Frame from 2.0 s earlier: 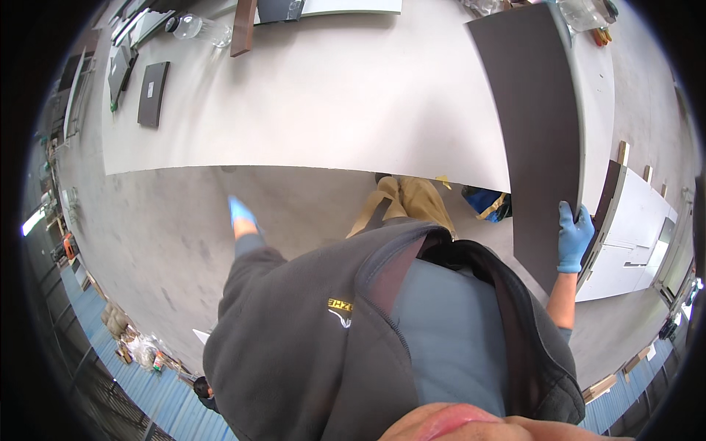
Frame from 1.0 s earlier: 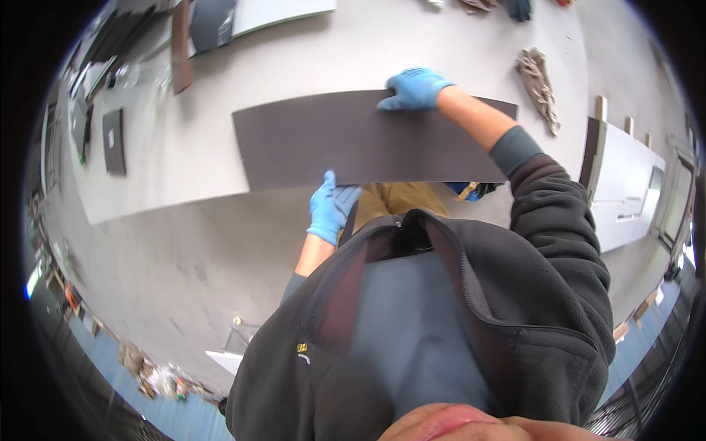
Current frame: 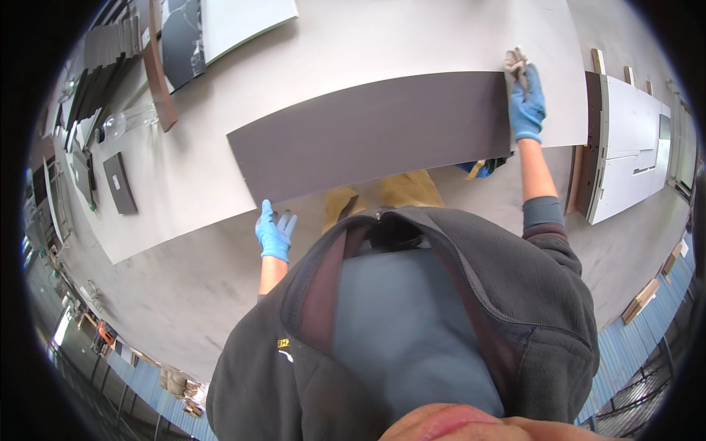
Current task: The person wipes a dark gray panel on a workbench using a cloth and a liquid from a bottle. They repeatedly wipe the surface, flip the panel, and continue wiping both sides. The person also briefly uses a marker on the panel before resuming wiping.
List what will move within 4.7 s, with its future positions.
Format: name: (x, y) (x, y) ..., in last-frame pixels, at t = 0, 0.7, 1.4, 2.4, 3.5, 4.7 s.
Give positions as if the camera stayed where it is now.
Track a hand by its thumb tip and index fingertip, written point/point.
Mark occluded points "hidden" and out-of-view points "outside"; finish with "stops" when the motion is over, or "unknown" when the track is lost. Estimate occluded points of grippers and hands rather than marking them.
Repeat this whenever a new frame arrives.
long dark gray panel: (370, 130) (370, 124) (351, 133) (361, 122) (359, 133) (361, 120)
beige cloth: (517, 68) (258, 129) (267, 196) (513, 160) (321, 129) (437, 230)
left hand: (269, 200)/(271, 205) (274, 192)/(271, 194) (227, 218)/(258, 189) (252, 195)/(262, 191) (261, 196)/(271, 194) (380, 214)/(371, 194)
right hand: (518, 79)/(523, 67) (267, 134)/(256, 121) (287, 214)/(270, 213) (531, 163)/(536, 152) (314, 134)/(308, 121) (450, 223)/(449, 208)

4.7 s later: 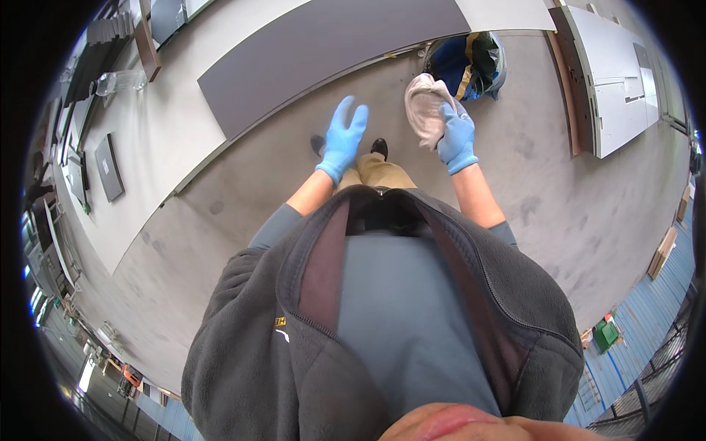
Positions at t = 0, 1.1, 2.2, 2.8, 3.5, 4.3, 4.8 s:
beige cloth: (428, 108) (360, 69) (268, 49) (335, 42) (335, 47) (246, 52) (282, 22)
clear plastic bottle with black cap: (119, 82) (119, 82) (168, 90) (277, 98) (275, 102) (174, 112) (121, 104)
left hand: (363, 111)/(352, 104) (214, 102)/(190, 108) (171, 81)/(182, 71) (290, 59)/(314, 81) (286, 65)/(315, 64) (180, 93)/(194, 102) (126, 96)/(117, 101)
right hand: (442, 104)/(436, 92) (375, 58)/(369, 52) (279, 39)/(281, 35) (358, 36)/(338, 35) (361, 37)/(335, 36) (266, 31)/(254, 35) (275, 34)/(275, 14)

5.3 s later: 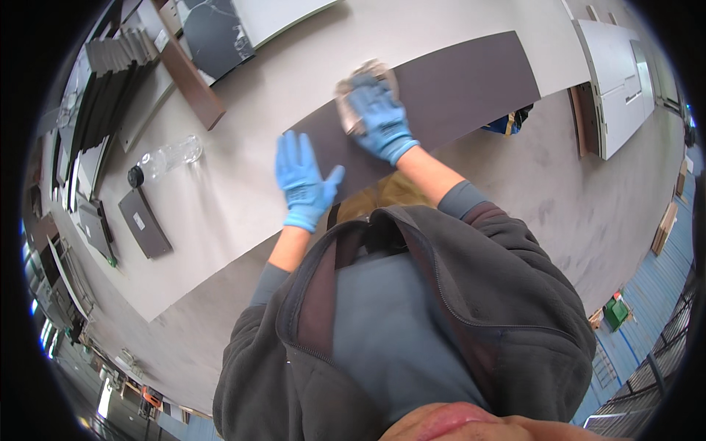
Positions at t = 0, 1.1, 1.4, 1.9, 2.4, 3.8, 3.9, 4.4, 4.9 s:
beige cloth: (364, 92) (498, 34) (523, 52) (504, 91) (467, 115) (335, 193) (348, 189) (472, 73) (504, 42)
right hand: (360, 115)/(353, 93) (480, 39)/(486, 24) (504, 58)/(512, 43) (493, 98)/(508, 79) (473, 127)/(472, 110) (339, 203)/(324, 195) (353, 190)/(337, 180) (456, 85)/(463, 70) (470, 41)/(483, 29)

